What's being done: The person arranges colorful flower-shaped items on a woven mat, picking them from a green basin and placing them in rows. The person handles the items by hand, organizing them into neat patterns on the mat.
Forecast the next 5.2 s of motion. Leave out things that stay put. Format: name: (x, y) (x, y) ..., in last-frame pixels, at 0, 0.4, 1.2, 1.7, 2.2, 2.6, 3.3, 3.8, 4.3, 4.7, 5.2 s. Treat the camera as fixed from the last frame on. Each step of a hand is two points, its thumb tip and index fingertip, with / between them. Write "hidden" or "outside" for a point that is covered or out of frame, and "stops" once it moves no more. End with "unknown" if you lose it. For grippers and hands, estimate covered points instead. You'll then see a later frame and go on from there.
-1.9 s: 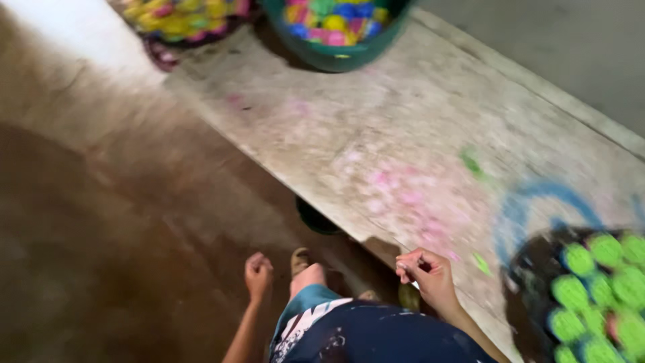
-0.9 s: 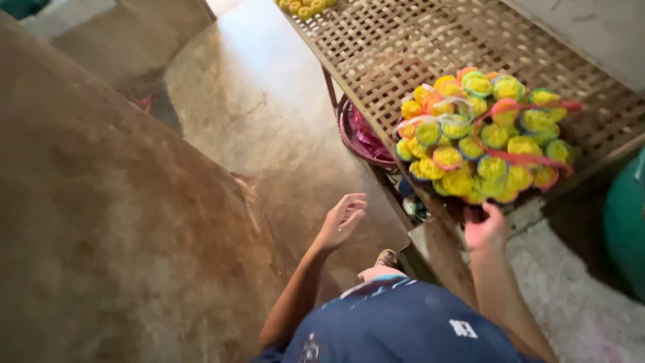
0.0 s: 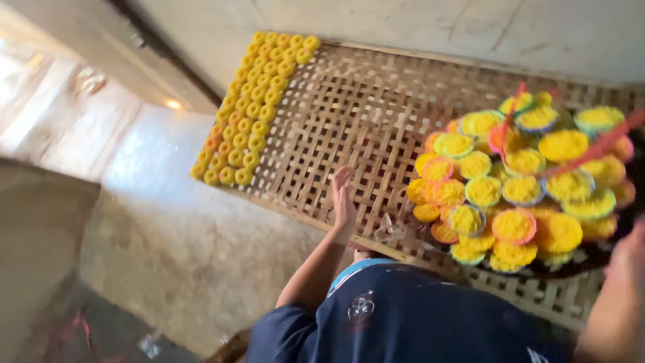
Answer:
dark round woven tray: (539, 192) (576, 163) outside outside outside hidden hidden hidden hidden hidden hidden
green plastic basin of molds: (629, 148) (629, 148) (629, 148) (629, 148) (629, 148) (629, 148) (629, 148) outside (575, 207) stops
pile of yellow cakes in colorful molds: (519, 182) (439, 144) (464, 162) stops
yellow plastic mold: hidden hidden hidden hidden hidden (476, 54) (473, 62) (442, 64) (420, 158) (334, 210) (310, 183)
left hand: (348, 183)/(346, 170) (373, 160)/(370, 143) (437, 238)/(438, 207) (430, 228)/(445, 215) (378, 178)/(376, 166) (387, 157)/(385, 146) (479, 68)/(478, 51) (453, 67)/(450, 66) (403, 149)/(420, 137) (329, 201)/(343, 190) (307, 175)/(316, 169)
right hand: (632, 220)/(636, 216) outside outside outside outside (557, 71)/(561, 59) outside outside (554, 226)/(569, 210) (338, 220)/(329, 211) (313, 186)/(307, 173)

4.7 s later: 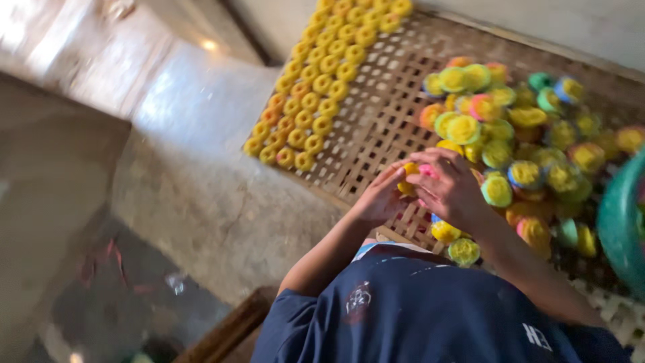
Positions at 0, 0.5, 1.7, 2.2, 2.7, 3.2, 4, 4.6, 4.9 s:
yellow plastic mold: (406, 179) (373, 151) (407, 92) (435, 75) (421, 67) (397, 100) (389, 115) (397, 99) (389, 108)
mint green plastic mold: hidden hidden (488, 53) (481, 32) (465, 47) (413, 97) (400, 107) (405, 95) (395, 107)
blue plastic mold: hidden (462, 60) (462, 60) (462, 60) (462, 60) (462, 60) (457, 66) (408, 103) (399, 110)
yellow flower-shaped cake: hidden hidden hidden (489, 34) (473, 49) (457, 69) (435, 95) stops
left hand: (399, 170)/(415, 160) (370, 142)/(379, 138) (414, 102)/(428, 72) (434, 90)/(445, 54) (424, 73)/(431, 58) (401, 96)/(413, 92) (389, 94)/(398, 96) (402, 92)/(416, 90) (403, 113)/(401, 93)
right hand: (417, 190)/(410, 178) (381, 153)/(377, 138) (482, 68)/(493, 33) (461, 46)/(489, 13) (442, 62)/(474, 30) (404, 119)/(413, 105) (443, 81)/(459, 41) (408, 107)/(413, 98) (436, 103)/(440, 88)

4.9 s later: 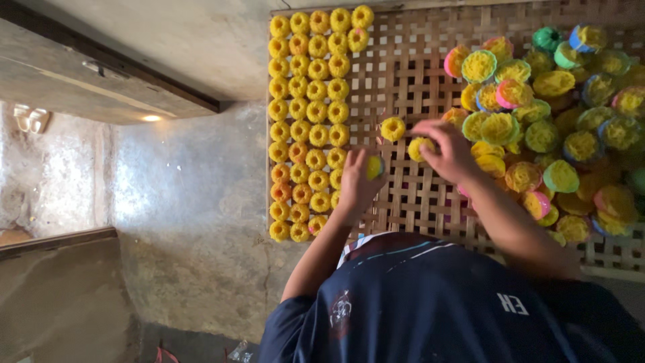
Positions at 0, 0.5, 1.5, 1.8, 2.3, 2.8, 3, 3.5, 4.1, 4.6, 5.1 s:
yellow plastic mold: (372, 167) (393, 167) (372, 143) (369, 118) (377, 156) (380, 164) (361, 163) (374, 171) (376, 169) (363, 157) (380, 159)
mint green plastic mold: (379, 167) (401, 170) (379, 141) (376, 115) (383, 153) (386, 162) (367, 162) (380, 171) (383, 167) (369, 157) (385, 158)
blue plastic mold: (383, 167) (408, 172) (387, 139) (385, 112) (390, 152) (390, 161) (372, 161) (385, 171) (389, 167) (373, 157) (389, 158)
pink plastic mold: (453, 119) (439, 117) (405, 144) (397, 129) (404, 157) (398, 163) (378, 160) (394, 170) (395, 165) (380, 156) (393, 158)
mint green plastic mold: hidden hidden (473, 134) (473, 134) (473, 134) (473, 134) (473, 134) (462, 138) (403, 167) (386, 157) (402, 160)
mint green plastic mold: hidden hidden hidden hidden hidden hidden hidden hidden (468, 134) (457, 133) (449, 140)
yellow flower-shaped cake: hidden (448, 117) (414, 121) (401, 122) (415, 155) (407, 168) (401, 154) (415, 171) stops
yellow flower-shaped cake: hidden hidden hidden hidden hidden hidden (474, 134) (469, 138) (419, 159) (413, 135) (413, 135)
yellow flower-shaped cake: hidden hidden hidden hidden hidden hidden hidden hidden (468, 133) (461, 136) (455, 140)
left hand: (390, 173)/(380, 151) (400, 181)/(404, 155) (389, 151)/(394, 127) (380, 127)/(391, 107) (375, 147)/(394, 137) (389, 167)/(400, 152) (385, 170)/(373, 149) (387, 171)/(389, 156) (397, 174)/(386, 153) (388, 169)/(366, 144) (395, 164)/(388, 148)
right hand: (418, 149)/(417, 132) (424, 136)/(440, 98) (395, 162)/(401, 154) (395, 145)/(398, 135) (408, 171)/(407, 153) (405, 179)/(409, 164) (413, 164)/(413, 149) (450, 154)/(459, 114) (411, 172)/(416, 163) (465, 139)/(458, 112) (442, 154)/(444, 117)

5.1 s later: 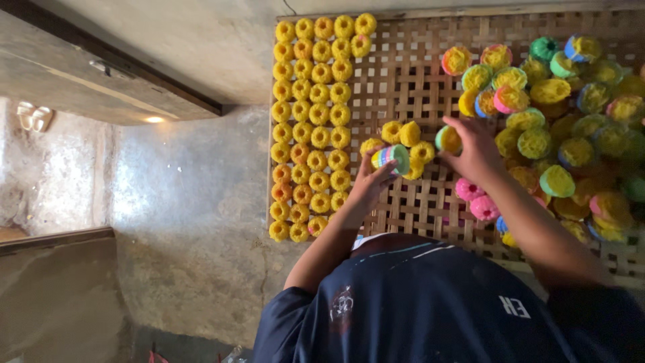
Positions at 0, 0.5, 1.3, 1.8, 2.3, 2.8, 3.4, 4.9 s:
yellow plastic mold: (378, 159) (385, 165) (390, 168) (384, 164) (366, 166) (309, 183) (341, 227) (436, 99)
mint green plastic mold: (383, 158) (389, 165) (394, 166) (388, 163) (371, 166) (314, 180) (346, 226) (442, 100)
blue plastic mold: (387, 158) (393, 165) (398, 165) (392, 163) (375, 166) (317, 179) (350, 226) (449, 100)
pink plastic mold: (391, 158) (397, 165) (402, 164) (396, 164) (379, 166) (321, 177) (355, 225) (455, 101)
mint green plastic mold: (400, 159) (407, 166) (406, 167) (400, 166) (382, 169) (323, 180) (357, 229) (481, 97)
blue plastic mold: hidden (425, 161) (412, 169) (406, 167) (392, 167) (332, 176) (365, 224) (472, 101)
mint green plastic mold: (446, 140) (440, 148) (423, 164) (420, 192) (420, 192) (357, 251) (368, 247) (493, 131)
yellow flower-shaped cake: hidden hidden hidden (412, 164) (425, 136) (440, 128) stops
yellow flower-shaped cake: (453, 140) hidden hidden (419, 191) (419, 191) (357, 252) (369, 244) hidden
left hand: (393, 164)/(386, 148) (395, 167)/(398, 152) (400, 177)/(402, 152) (398, 174)/(394, 150) (386, 175)/(375, 151) (331, 187)/(309, 171) (363, 235)/(341, 212) (474, 111)/(438, 71)
right hand: (439, 154)/(442, 118) (444, 163)/(448, 115) (436, 180)/(436, 140) (427, 183)/(429, 165) (439, 148)/(436, 133) (367, 245)/(349, 246) (378, 228)/(376, 224) (472, 153)/(501, 130)

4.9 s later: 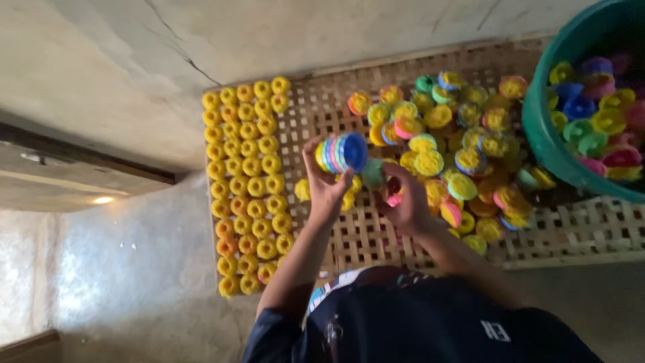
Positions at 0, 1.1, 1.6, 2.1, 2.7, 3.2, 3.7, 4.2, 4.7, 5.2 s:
yellow plastic mold: (324, 155) (614, 118) hidden hidden hidden hidden hidden hidden hidden hidden
mint green plastic mold: (329, 155) (618, 128) hidden hidden hidden hidden hidden hidden hidden hidden
blue plastic mold: (334, 154) (620, 132) hidden hidden hidden hidden hidden hidden hidden hidden
pink plastic mold: (339, 154) (622, 136) hidden hidden hidden hidden hidden hidden hidden hidden
yellow flower-shaped cake: (325, 178) (325, 178) (325, 170) (292, 109) (282, 88) (289, 94) (294, 98) (291, 96) stops
yellow flower-shaped cake: (303, 190) (303, 190) (303, 190) (303, 190) (303, 190) (303, 190) (303, 190) (303, 190) (303, 190) (317, 178)
yellow flower-shaped cake: (346, 169) (346, 169) (346, 169) (346, 169) (346, 169) (343, 158) (342, 133) (326, 108) (313, 87) (296, 74)
yellow flower-shaped cake: (361, 169) (361, 169) (357, 161) (336, 87) (298, 54) (290, 53) stops
left hand: (353, 161)/(322, 132) (475, 190)/(467, 137) (327, 168)/(318, 162) (293, 111)/(276, 97) (270, 81)/(270, 79) (284, 94)/(275, 82) (289, 91)/(275, 94) (289, 97)/(276, 94) (281, 102)/(276, 93) (279, 116)/(276, 105)
right hand: (376, 192)/(389, 169) (632, 126)/(618, 116) (364, 156)/(361, 147) (336, 88)/(338, 70) (300, 56)/(304, 42) (329, 146)/(316, 139) (332, 130)/(326, 119) (321, 101)/(323, 91) (311, 83)/(318, 74) (303, 180)/(301, 166)

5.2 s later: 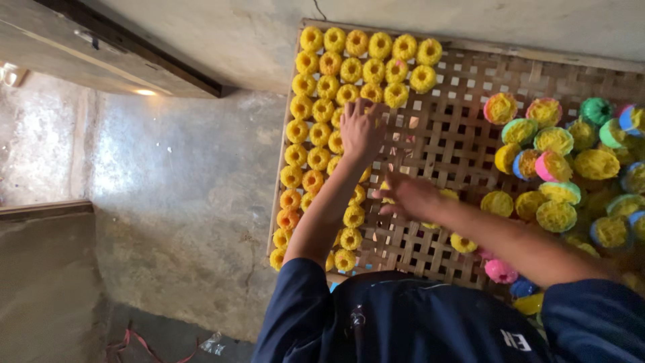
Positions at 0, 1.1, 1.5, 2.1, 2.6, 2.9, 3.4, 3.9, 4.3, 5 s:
yellow flower-shaped cake: (443, 200) (443, 200) (443, 200) (443, 200) (443, 200) (436, 202) (408, 121) (416, 139) stops
yellow flower-shaped cake: (388, 192) (415, 103) stops
yellow flower-shaped cake: (430, 222) (430, 222) (430, 222) (430, 222) (430, 222) (429, 223) (386, 117) (393, 131) stops
yellow flower-shaped cake: (428, 51) (428, 47) (400, 46) (424, 56) stops
yellow flower-shaped cake: (464, 242) (464, 242) (464, 242) (464, 242) (464, 242) (464, 242) (464, 242) (464, 242) (453, 251) (388, 146)
left hand: (382, 121)/(383, 107) (388, 69)/(385, 63) (397, 61)/(386, 56) (393, 92)/(390, 80) (397, 159)/(398, 145) (427, 228)/(427, 210) (385, 116)/(376, 107) (388, 159)/(388, 146) (388, 280)/(397, 272) (376, 180)/(372, 156)
right hand: (383, 202)/(385, 184) (425, 57)/(429, 53) (404, 38)/(405, 30) (423, 68)/(431, 63) (440, 156)/(433, 146) (443, 207)/(438, 195) (413, 120)/(424, 112) (432, 146)/(437, 133) (461, 248)/(453, 240) (395, 153)/(400, 146)

